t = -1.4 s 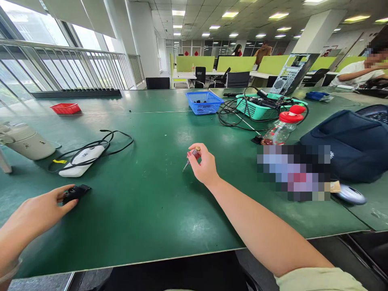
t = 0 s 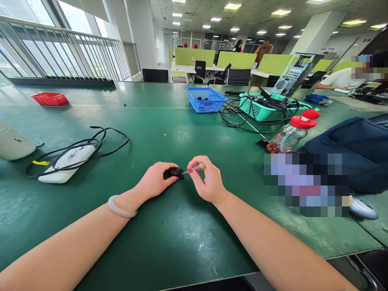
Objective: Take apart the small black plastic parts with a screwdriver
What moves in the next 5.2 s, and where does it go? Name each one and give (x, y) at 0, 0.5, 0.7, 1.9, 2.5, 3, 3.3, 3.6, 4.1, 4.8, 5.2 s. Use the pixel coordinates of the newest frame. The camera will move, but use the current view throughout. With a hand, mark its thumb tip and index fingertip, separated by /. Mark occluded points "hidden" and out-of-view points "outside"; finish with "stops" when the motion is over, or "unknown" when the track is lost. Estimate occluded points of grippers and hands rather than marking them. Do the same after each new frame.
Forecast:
clear-handled screwdriver: (194, 169) (196, 167) (195, 169) (179, 203) (176, 205) (182, 201) (180, 200) (197, 168) (200, 158) (199, 158) (197, 160)
right hand: (190, 168)/(190, 167) (193, 167)/(193, 163) (193, 169)/(192, 165) (177, 207)/(174, 207) (171, 213)/(172, 214) (169, 206)/(178, 207) (171, 206)/(174, 207) (190, 168)/(194, 169) (203, 150)/(204, 153) (200, 150)/(206, 145) (197, 153)/(203, 150)

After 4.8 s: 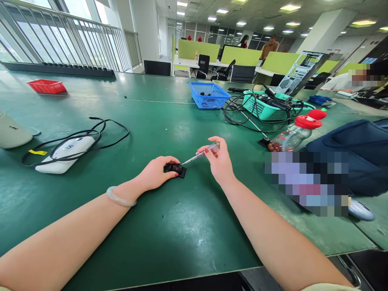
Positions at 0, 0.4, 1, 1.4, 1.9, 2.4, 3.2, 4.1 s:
clear-handled screwdriver: (201, 154) (198, 156) (199, 165) (196, 161) (196, 160) (196, 164) (192, 163) (202, 157)
black plastic socket housing: (175, 170) (175, 170) (176, 168) (176, 169) (176, 169) (177, 169) (177, 169) (50, 177)
left hand: (177, 172)/(180, 166) (177, 173)/(180, 166) (178, 172)/(180, 165) (175, 174)/(181, 163) (175, 174)/(181, 164) (179, 176)/(181, 164) (179, 174)/(182, 165) (170, 160)/(172, 160)
right hand: (203, 146)/(208, 141) (199, 148)/(205, 146) (201, 148)/(205, 146) (194, 160)/(198, 152) (195, 158)/(195, 150) (196, 165)/(195, 154) (192, 164)/(186, 156) (200, 156)/(203, 151)

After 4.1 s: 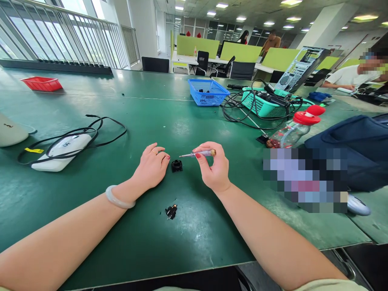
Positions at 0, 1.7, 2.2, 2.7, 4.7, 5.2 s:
black plastic socket housing: (176, 166) (176, 166) (176, 166) (176, 166) (176, 166) (47, 174)
small black insert with metal contacts: (171, 212) hidden (36, 165) hidden hidden hidden
right hand: (198, 152)/(200, 147) (204, 147)/(207, 142) (204, 147)/(207, 142) (203, 148)/(205, 143) (201, 150)/(202, 144) (200, 151)/(201, 145)

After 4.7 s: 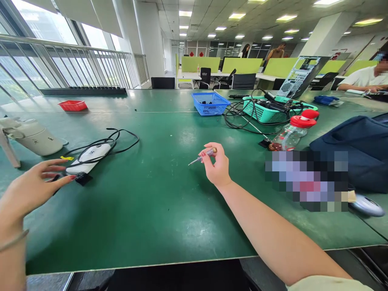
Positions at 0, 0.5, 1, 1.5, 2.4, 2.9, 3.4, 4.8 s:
clear-handled screwdriver: (204, 156) (203, 158) (202, 157) (202, 157) (196, 157) (201, 160) (190, 164) (189, 164)
black plastic socket housing: (83, 179) (82, 174) (82, 179) (85, 180) (169, 164) (173, 167) stops
right hand: (203, 153)/(204, 147) (203, 154)/(204, 148) (203, 154)/(204, 148) (202, 154)/(203, 149) (192, 160)/(188, 153) (196, 158)/(196, 151) (189, 166)/(190, 164) (187, 164)/(187, 163)

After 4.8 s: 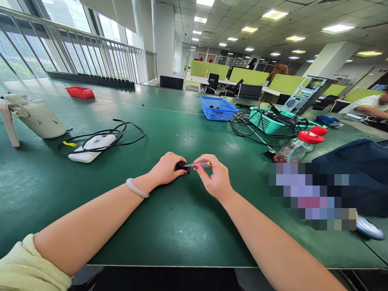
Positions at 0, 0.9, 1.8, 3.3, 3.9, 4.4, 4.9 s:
clear-handled screwdriver: (198, 165) (200, 167) (202, 162) (200, 171) (201, 179) (198, 182) (192, 186)
right hand: (196, 165)/(197, 163) (197, 165)/(198, 170) (205, 155)/(204, 161) (195, 170)/(195, 175) (189, 178)/(195, 186) (186, 181)/(195, 188) (181, 185)/(188, 192)

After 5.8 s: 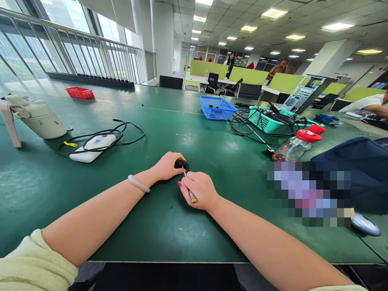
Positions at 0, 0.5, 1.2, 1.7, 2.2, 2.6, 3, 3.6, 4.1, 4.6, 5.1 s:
clear-handled screwdriver: (189, 186) (191, 184) (185, 182) (209, 162) (199, 170) (195, 170) (189, 169) (204, 163) (201, 167) stops
right hand: (180, 182)/(186, 190) (182, 179)/(187, 188) (177, 176)/(182, 184) (208, 153)/(210, 163) (190, 166)/(195, 172) (186, 165)/(195, 172) (181, 164)/(188, 172) (202, 151)/(205, 164) (193, 159)/(199, 171) (193, 160)/(198, 172) (197, 158)/(201, 172)

